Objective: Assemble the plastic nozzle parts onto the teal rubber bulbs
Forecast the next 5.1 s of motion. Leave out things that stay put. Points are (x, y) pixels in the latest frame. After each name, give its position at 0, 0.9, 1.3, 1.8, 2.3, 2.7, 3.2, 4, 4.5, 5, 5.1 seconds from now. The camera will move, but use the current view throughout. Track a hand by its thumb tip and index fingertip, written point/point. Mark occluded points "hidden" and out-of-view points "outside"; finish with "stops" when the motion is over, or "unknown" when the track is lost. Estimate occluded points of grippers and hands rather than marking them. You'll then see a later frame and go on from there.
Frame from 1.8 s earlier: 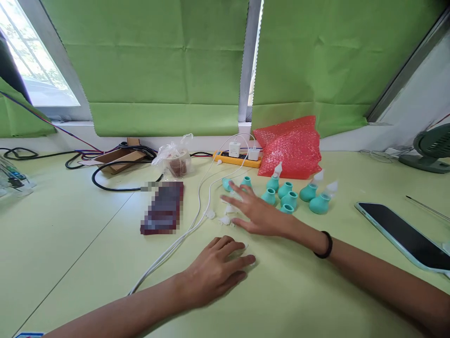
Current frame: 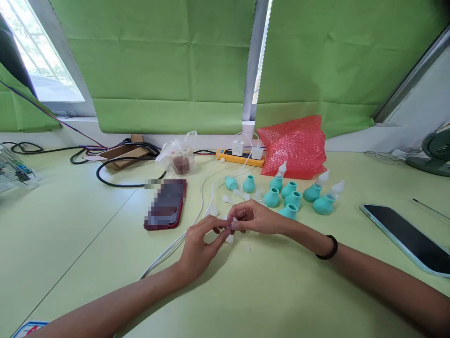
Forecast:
clear plastic connector: hidden (258, 212) (238, 226) (236, 230) (236, 232) (236, 230) (237, 230) (227, 225) (224, 229) (224, 232) (224, 233)
left hand: (229, 230)/(231, 228) (227, 228)/(229, 227) (231, 231)/(230, 229) (232, 234)/(231, 231) (233, 233)/(235, 232) (227, 232)/(238, 229) (225, 232)/(236, 231) (222, 227)/(223, 227) (234, 237)/(231, 230) (235, 241)/(232, 235) (236, 242)/(230, 239)
right hand: (230, 226)/(228, 227) (266, 218)/(254, 212) (246, 236)/(233, 220) (245, 243)/(230, 223) (244, 246)/(229, 224) (243, 242)/(231, 224) (243, 244)/(231, 226) (231, 236)/(219, 213) (232, 236)/(222, 221) (232, 237)/(223, 229) (232, 237)/(223, 229)

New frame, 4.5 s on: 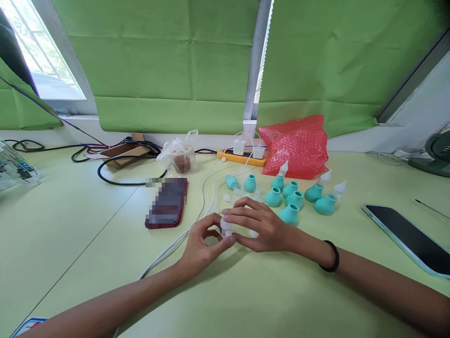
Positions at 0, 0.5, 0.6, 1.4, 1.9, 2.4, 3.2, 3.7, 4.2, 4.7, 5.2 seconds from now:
teal rubber bulb: (274, 197) (274, 197) (274, 197) (274, 197) (274, 197) (274, 197) (274, 197) (274, 197) (258, 210) (251, 223) (249, 228)
left hand: (236, 236)/(233, 228) (237, 240)/(234, 234) (238, 241)/(232, 238) (237, 243)/(233, 242) (236, 244)/(233, 239) (234, 240)/(233, 238) (235, 237)/(236, 239) (236, 233)/(234, 220) (227, 230)/(225, 216) (232, 232)/(233, 225) (236, 237)/(234, 232)
right hand: (233, 235)/(224, 220) (234, 236)/(225, 227) (233, 236)/(226, 228) (232, 241)/(228, 231) (232, 241)/(227, 231) (232, 237)/(228, 228) (237, 230)/(225, 211) (277, 195)/(277, 191) (260, 219)/(253, 208) (248, 224)/(241, 221) (246, 227)/(240, 226)

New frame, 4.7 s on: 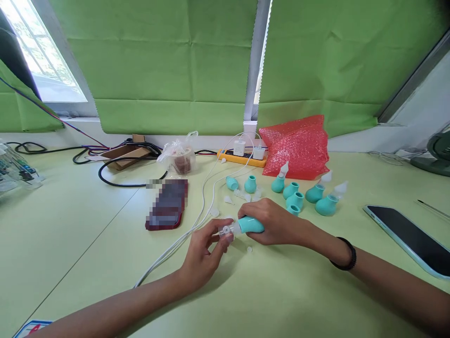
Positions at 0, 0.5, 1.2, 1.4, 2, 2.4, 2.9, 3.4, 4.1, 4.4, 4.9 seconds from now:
teal rubber bulb: (251, 225) (249, 230) (253, 242) (245, 232) (214, 251) (218, 243) (222, 251) (222, 254) (223, 253) (251, 222) (278, 198)
clear plastic connector: (229, 230) (229, 234) (234, 252) (221, 226) (219, 227) (231, 230) (234, 240) (235, 243) (237, 244) (260, 206) (281, 186)
white cone nozzle tip: (255, 234) (255, 234) (255, 234) (255, 234) (255, 234) (252, 224) (245, 230) (244, 234) (246, 235) (268, 197) (284, 177)
left hand: (232, 235)/(233, 227) (236, 239)/(234, 234) (238, 259)/(243, 253) (227, 235)/(225, 223) (226, 232)/(226, 229) (238, 241)/(238, 235) (240, 248)/(240, 248) (239, 250)/(242, 248) (243, 253)/(245, 245) (233, 244)/(237, 219) (232, 245)/(243, 244)
right hand: (248, 226)/(241, 223) (246, 229)/(240, 229) (251, 262)/(247, 256) (234, 259)/(231, 245) (262, 222)/(253, 215) (253, 232)/(252, 229) (251, 240)/(244, 232) (251, 246)/(241, 235) (252, 246)/(243, 237) (271, 200)/(270, 195) (284, 177)/(288, 182)

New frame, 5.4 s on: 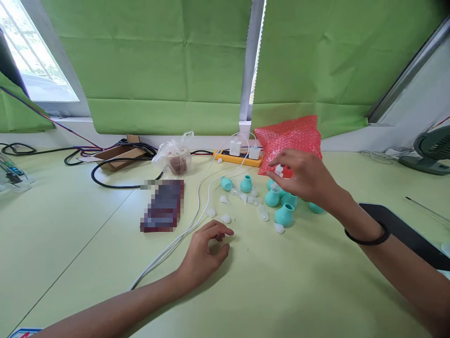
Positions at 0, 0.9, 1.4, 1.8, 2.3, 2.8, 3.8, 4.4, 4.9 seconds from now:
clear plastic connector: (211, 212) (211, 212) hidden hidden hidden (225, 228) (228, 230) stops
left hand: (224, 246)/(235, 239) (216, 230)/(214, 228) (215, 229)/(223, 216) (201, 224)/(220, 213) (203, 222)/(214, 221) (229, 234)/(227, 221) (227, 228)/(224, 226) stops
right hand: (270, 173)/(269, 170) (235, 223)/(232, 224) (236, 222)/(233, 221) (237, 222)/(231, 225) (232, 227)/(224, 226) (232, 230)/(227, 223) (235, 224)/(228, 224) (235, 226)/(228, 230) (237, 227)/(229, 231)

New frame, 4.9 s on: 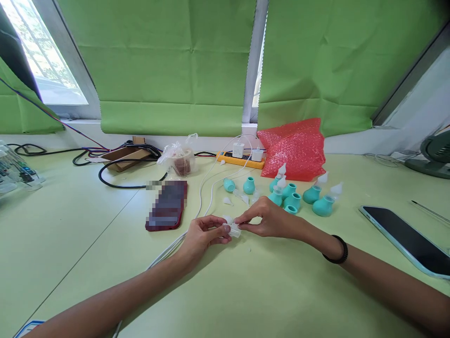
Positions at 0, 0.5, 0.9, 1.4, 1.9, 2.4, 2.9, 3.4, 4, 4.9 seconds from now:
teal rubber bulb: (290, 210) (290, 210) (290, 210) (290, 210) (290, 210) (290, 210) (290, 210) (290, 210) (290, 210) (231, 233)
clear plastic connector: (233, 229) (233, 230) (233, 229) (231, 228) (233, 227) (234, 229) (234, 227) (235, 229) hidden (248, 235)
left hand: (233, 228)/(228, 225) (231, 226)/(228, 225) (231, 226)/(228, 224) (230, 225)/(227, 223) (231, 230)/(229, 223) (232, 231)/(231, 225) (232, 231)/(228, 224) (235, 235)/(230, 227) (233, 229)/(233, 222) (238, 232)/(239, 223)
right hand: (241, 227)/(233, 230) (241, 226)/(231, 228) (240, 225)/(230, 227) (237, 230)/(229, 232) (232, 224)/(231, 227) (234, 230)/(234, 232) (232, 218)/(233, 229) (234, 229)/(233, 233) unknown

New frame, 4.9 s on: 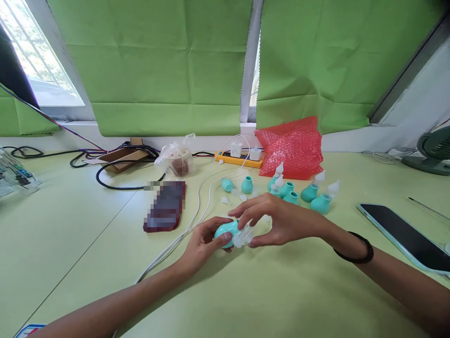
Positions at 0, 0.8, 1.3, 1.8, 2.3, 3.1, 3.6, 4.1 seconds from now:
teal rubber bulb: (226, 234) (217, 237) (217, 241) (216, 240) (203, 230) (208, 239) stops
clear plastic connector: (243, 236) (239, 230) (237, 233) (233, 234) (211, 213) (224, 227) stops
white cone nozzle tip: (233, 246) (233, 246) (233, 246) (233, 246) (233, 246) (235, 223) (234, 223) (231, 223)
left hand: (234, 233)/(235, 223) (238, 242)/(233, 236) (237, 243)/(231, 238) (235, 243)/(230, 235) (218, 220)/(218, 221) (225, 232)/(224, 241) (227, 234)/(226, 236) (225, 234)/(223, 233)
right hand: (254, 247)/(239, 234) (245, 243)/(234, 229) (242, 245)/(233, 234) (236, 242)/(236, 241) (226, 211)/(223, 231) (238, 227)/(236, 222) (235, 226)/(242, 223) (231, 224)/(236, 220)

